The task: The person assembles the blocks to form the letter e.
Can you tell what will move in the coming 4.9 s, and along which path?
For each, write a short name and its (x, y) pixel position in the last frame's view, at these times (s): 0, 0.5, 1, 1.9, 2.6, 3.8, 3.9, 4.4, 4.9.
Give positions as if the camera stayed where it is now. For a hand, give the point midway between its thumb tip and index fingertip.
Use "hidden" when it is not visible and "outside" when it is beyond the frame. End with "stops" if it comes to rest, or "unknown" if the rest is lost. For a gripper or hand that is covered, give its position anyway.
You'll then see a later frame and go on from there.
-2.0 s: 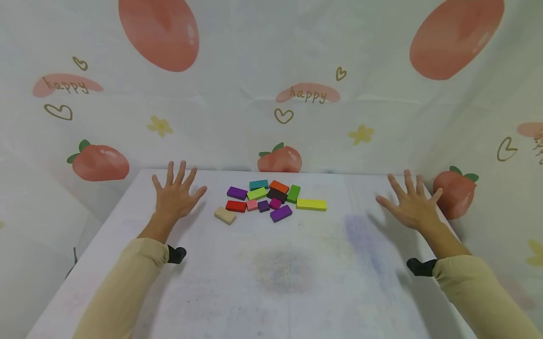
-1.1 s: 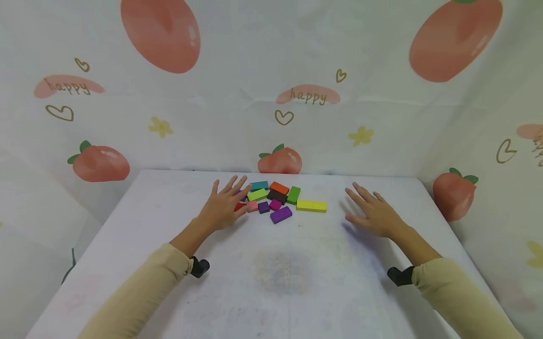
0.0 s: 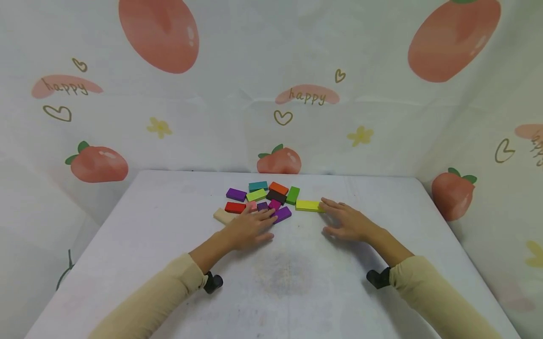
purple rectangular block: (282, 215) (282, 214) (285, 220) (291, 238) hidden hidden hidden (296, 250) (296, 250)
long yellow block: (311, 205) (310, 206) (316, 216) (325, 239) (327, 247) (327, 251) stops
left hand: (273, 230) (274, 232) (277, 237) (280, 255) unknown
right hand: (319, 218) (318, 221) (327, 232) (340, 258) (341, 267) (340, 272) (341, 272) (336, 271) (336, 270)

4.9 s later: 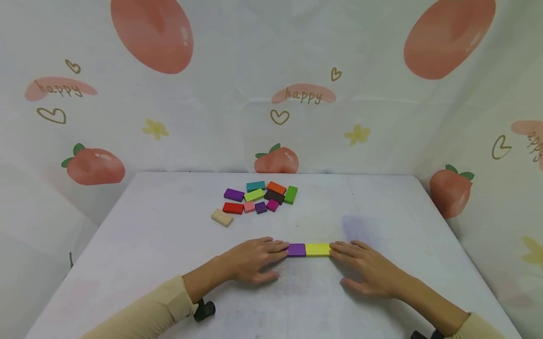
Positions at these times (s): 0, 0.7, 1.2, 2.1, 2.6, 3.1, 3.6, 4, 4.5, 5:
small magenta block: (272, 205) (272, 205) (273, 206) (276, 224) (273, 234) (272, 242) (272, 248) (276, 251) stops
left hand: (283, 267) (273, 233) (268, 216) (270, 238) (265, 247) (264, 255) (265, 262) (269, 268) stops

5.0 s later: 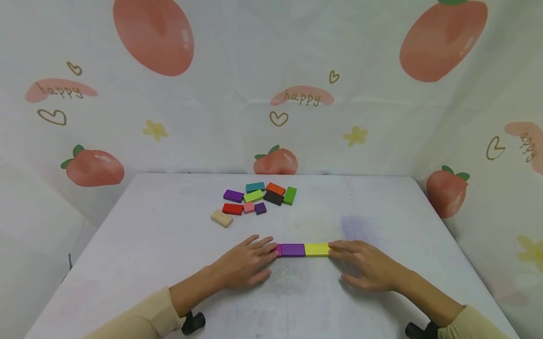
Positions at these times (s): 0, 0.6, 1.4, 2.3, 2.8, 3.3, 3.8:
green block: (290, 196) (290, 196) (290, 196) (291, 194) (296, 200) (306, 210) (307, 210)
left hand: (273, 266) (275, 267) (280, 222) (286, 208) (296, 216) (309, 228) (298, 219)

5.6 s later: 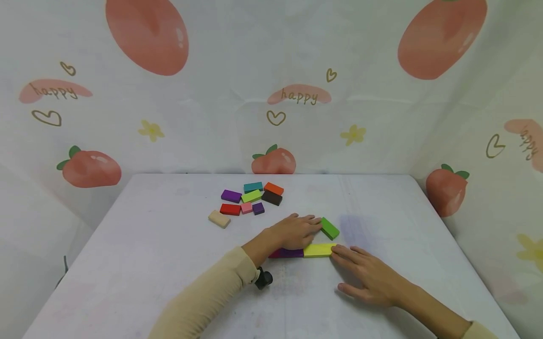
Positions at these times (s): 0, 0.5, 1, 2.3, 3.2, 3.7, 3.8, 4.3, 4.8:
dark brown block: (271, 198) (271, 198) (271, 198) (271, 198) (276, 199) (291, 203) (294, 204) (303, 207) (309, 210)

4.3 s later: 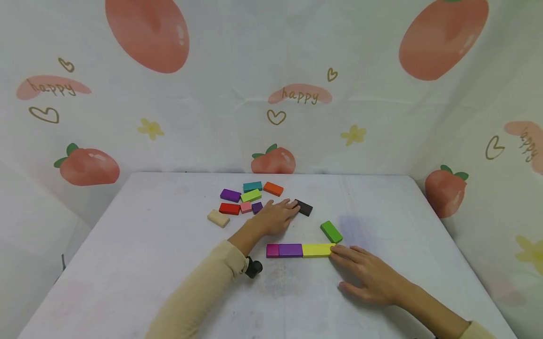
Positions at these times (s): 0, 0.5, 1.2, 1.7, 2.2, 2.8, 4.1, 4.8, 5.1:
dark brown block: (303, 207) (309, 210) (313, 213) stops
orange block: (273, 188) (273, 188) (273, 188) (273, 188) (273, 188) (273, 188) (274, 189) (277, 194) (279, 198)

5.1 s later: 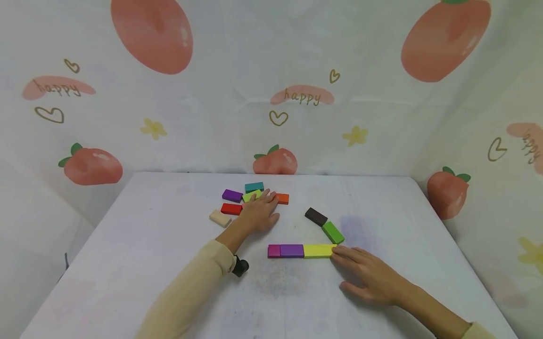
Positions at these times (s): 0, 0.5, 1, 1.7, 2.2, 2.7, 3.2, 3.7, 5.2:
orange block: (281, 199) (283, 204) (289, 207) (296, 210) stops
light lime block: (251, 195) (251, 195) (251, 195) (251, 195) (251, 195) (251, 195) (251, 195) (251, 195) (272, 193)
left hand: (277, 207) (278, 213) (284, 218) (291, 221) (291, 220) (291, 220) (291, 220) (286, 215) (269, 201)

